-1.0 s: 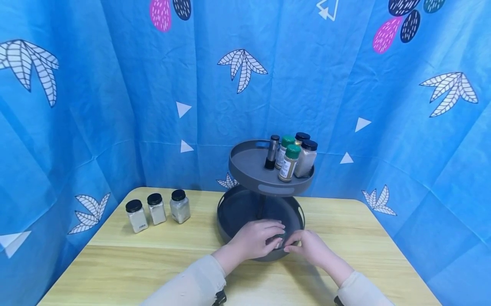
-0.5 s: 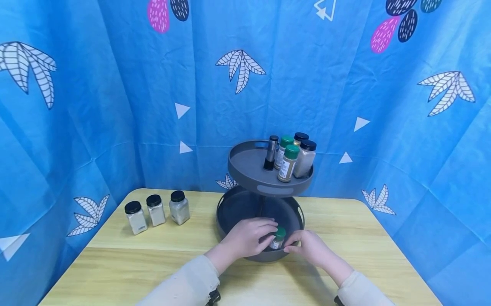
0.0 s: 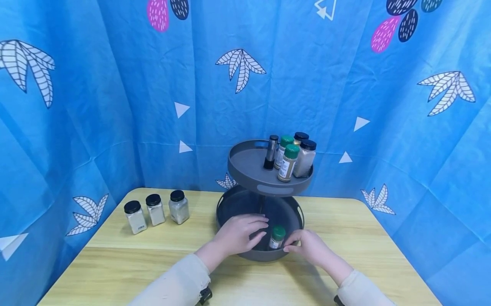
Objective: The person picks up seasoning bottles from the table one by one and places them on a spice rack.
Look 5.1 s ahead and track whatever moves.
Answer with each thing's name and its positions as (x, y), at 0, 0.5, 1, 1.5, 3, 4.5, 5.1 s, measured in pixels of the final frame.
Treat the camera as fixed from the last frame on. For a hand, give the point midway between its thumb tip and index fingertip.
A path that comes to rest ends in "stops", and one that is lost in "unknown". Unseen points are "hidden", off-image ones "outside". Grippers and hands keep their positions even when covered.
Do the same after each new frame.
left hand: (265, 231) (255, 226) (243, 218) (229, 211) (189, 191) (180, 196) (180, 196)

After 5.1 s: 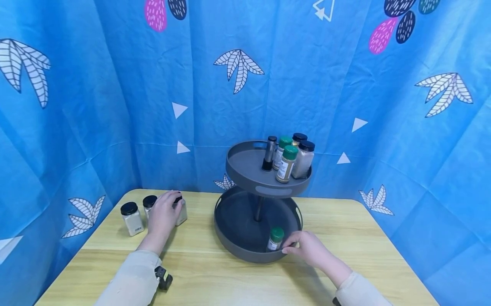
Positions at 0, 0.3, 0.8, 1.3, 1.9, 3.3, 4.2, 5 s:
black-lidded jar of greyish seasoning: (180, 210) (180, 210) (180, 210) (180, 213) (183, 216) (201, 220) (221, 222) (237, 226)
left hand: (178, 197) (178, 197) (177, 198) (178, 200) (181, 201) (200, 207) (221, 209) (239, 215)

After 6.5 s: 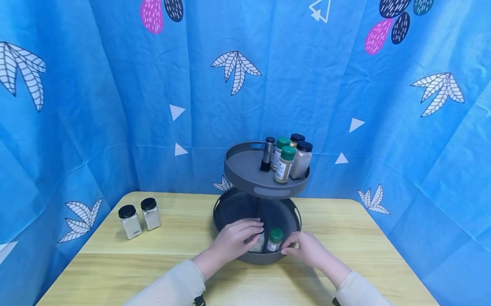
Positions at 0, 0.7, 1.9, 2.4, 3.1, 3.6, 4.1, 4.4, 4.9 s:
left hand: (258, 234) (261, 237) (259, 240) (253, 238) (227, 228) (209, 222) (192, 215) (183, 212) (171, 209)

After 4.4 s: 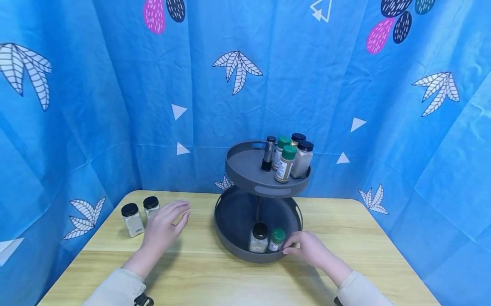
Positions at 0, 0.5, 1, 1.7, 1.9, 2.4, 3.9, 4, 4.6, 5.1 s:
black-lidded jar of white seasoning: (151, 208) (151, 208) (151, 208) (154, 209) (155, 209) (157, 209) (160, 210) (160, 210) (162, 213) (167, 216)
left hand: (185, 211) (173, 207) (167, 205) (162, 203) (160, 202) (157, 201) (154, 201) (154, 202) (157, 203) (162, 205)

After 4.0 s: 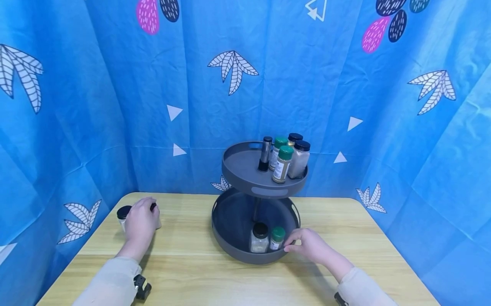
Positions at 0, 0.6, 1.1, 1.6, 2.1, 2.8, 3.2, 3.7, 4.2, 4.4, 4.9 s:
black-lidded jar of white seasoning: (154, 213) (156, 216) (161, 219) (167, 219) (170, 220) (178, 220) (184, 219) (193, 218) (202, 218) (206, 218) (217, 220)
left hand: (150, 204) (153, 205) (159, 207) (166, 206) (169, 206) (178, 207) (184, 207) (192, 206) (203, 206) (207, 205) (219, 206)

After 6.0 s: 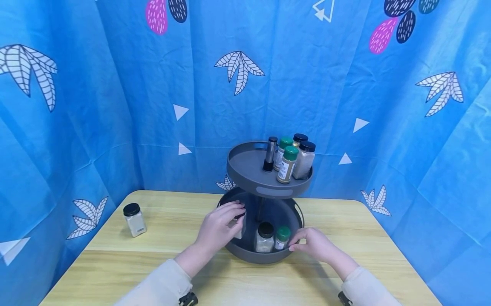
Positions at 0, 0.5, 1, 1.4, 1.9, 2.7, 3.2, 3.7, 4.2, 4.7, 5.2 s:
black-lidded jar of white seasoning: (239, 226) (245, 231) (247, 235) stops
left hand: (241, 215) (246, 220) (248, 225) (249, 228) (249, 231) (249, 234) (250, 234) (250, 235) (247, 235) (240, 232) (227, 226)

